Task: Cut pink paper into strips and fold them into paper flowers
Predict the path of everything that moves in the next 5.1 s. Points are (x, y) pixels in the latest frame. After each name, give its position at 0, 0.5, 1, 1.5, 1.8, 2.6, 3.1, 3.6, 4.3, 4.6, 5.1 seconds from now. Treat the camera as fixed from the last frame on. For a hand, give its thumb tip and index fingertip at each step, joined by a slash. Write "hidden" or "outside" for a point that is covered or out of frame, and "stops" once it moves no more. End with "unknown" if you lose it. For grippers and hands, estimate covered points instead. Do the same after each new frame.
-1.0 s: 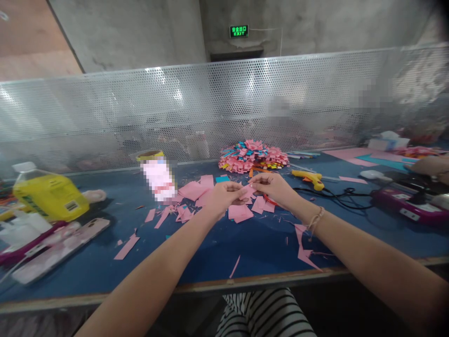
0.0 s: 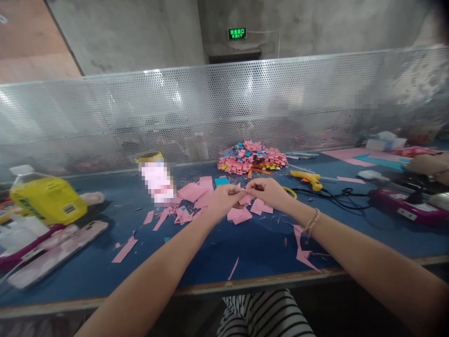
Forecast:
small folded pink paper: (246, 192) (247, 184) (238, 184) (242, 187) (241, 187) (242, 188) (245, 193) (245, 189) (242, 190) (242, 192) (243, 187)
left hand: (248, 193)/(246, 196) (236, 186)/(237, 191) (239, 185)/(239, 188) (241, 188)/(240, 191) (242, 186)/(240, 191) (242, 186)/(241, 191) (245, 188)/(245, 195) (252, 198)/(249, 201) (242, 185)/(239, 196) (240, 187)/(238, 194) (241, 191)/(238, 189)
right hand: (248, 191)/(247, 193) (255, 181)/(248, 180) (247, 195)/(239, 192) (245, 193)/(249, 197) (244, 194)/(249, 197) (244, 194)/(250, 197) (246, 189)/(248, 192) (247, 188)/(249, 188) (245, 194)/(246, 195) (245, 194)/(246, 197) (249, 190)/(247, 192)

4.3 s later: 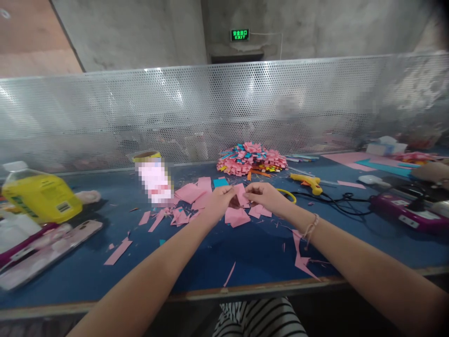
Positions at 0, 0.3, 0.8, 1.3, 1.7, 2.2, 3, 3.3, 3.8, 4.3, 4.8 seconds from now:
left hand: (241, 187)/(238, 199) (239, 189)/(236, 197) (240, 194)/(237, 192) (245, 193)/(241, 192) (243, 189)/(240, 189) (242, 188)/(239, 188) (237, 195)/(240, 190) (235, 195)/(240, 192) (237, 195)/(239, 190) (186, 182)/(174, 163) (223, 179)/(225, 175)
right hand: (244, 197)/(245, 198) (244, 197)/(245, 200) (248, 192)/(246, 195) (246, 195)/(248, 197) (244, 193)/(249, 195) (245, 191)/(248, 191) (249, 192)/(249, 188) (251, 190)/(248, 188) (255, 188)/(249, 186) (252, 191)/(249, 189) (249, 191)/(248, 187)

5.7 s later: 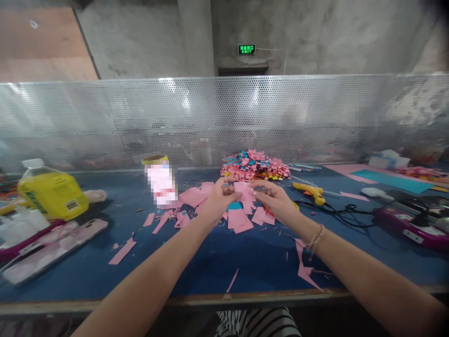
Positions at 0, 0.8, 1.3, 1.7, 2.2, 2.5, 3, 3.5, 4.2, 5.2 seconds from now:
small folded pink paper: (243, 189) (246, 192) (248, 196) (252, 202) (255, 203) (254, 201) (252, 194) stops
left hand: (243, 195)/(236, 182) (244, 196)/(242, 186) (248, 200)/(245, 196) (249, 203)/(249, 202) (250, 206)/(251, 204) (250, 204)/(249, 201) (247, 196)/(246, 192) (250, 197)/(252, 194) (247, 196)/(243, 193) (248, 196)/(248, 190)
right hand: (255, 195)/(251, 188) (255, 197)/(251, 191) (252, 200)/(252, 195) (252, 205)/(255, 202) (254, 208)/(259, 204) (254, 204)/(254, 196) (253, 196)/(250, 186) (253, 196)/(254, 191) stops

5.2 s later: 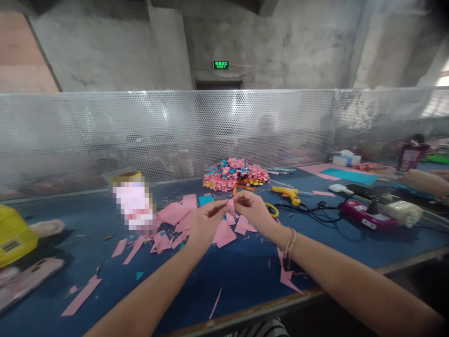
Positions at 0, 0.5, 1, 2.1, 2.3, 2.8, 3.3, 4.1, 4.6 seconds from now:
left hand: (229, 208)/(229, 202) (229, 208)/(232, 208) stops

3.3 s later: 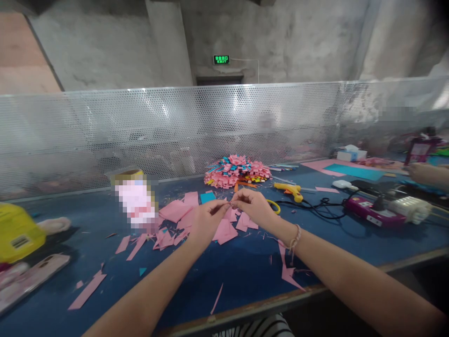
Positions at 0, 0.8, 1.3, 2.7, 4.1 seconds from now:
left hand: (229, 206)/(230, 206) (228, 205)/(232, 206) (228, 205)/(231, 208) (233, 209)/(232, 213) (232, 204)/(233, 195)

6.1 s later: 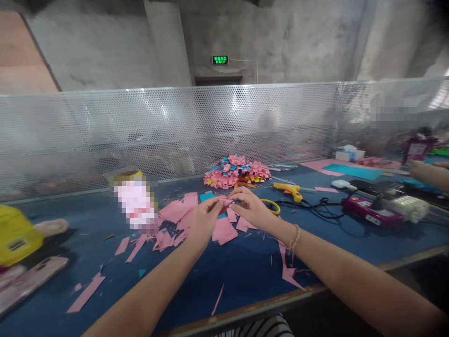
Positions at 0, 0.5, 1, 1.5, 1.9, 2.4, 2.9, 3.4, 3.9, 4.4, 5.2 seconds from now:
left hand: (226, 201)/(227, 199) (227, 202)/(231, 202) (229, 202)/(224, 203) (230, 203)/(225, 204) (228, 204)/(226, 208) (228, 205)/(227, 209) (225, 203)/(226, 207) (227, 203)/(226, 209) (225, 202)/(225, 210) (227, 206)/(226, 204) (226, 204)/(225, 204)
right hand: (230, 205)/(226, 204) (231, 204)/(230, 199) (231, 203)/(230, 203) (232, 203)/(231, 204) (234, 205)/(232, 207) (230, 207)/(234, 212) (232, 205)/(229, 205) (234, 204)/(228, 204) (233, 202)/(227, 201) (235, 204)/(229, 203) (234, 203)/(230, 205)

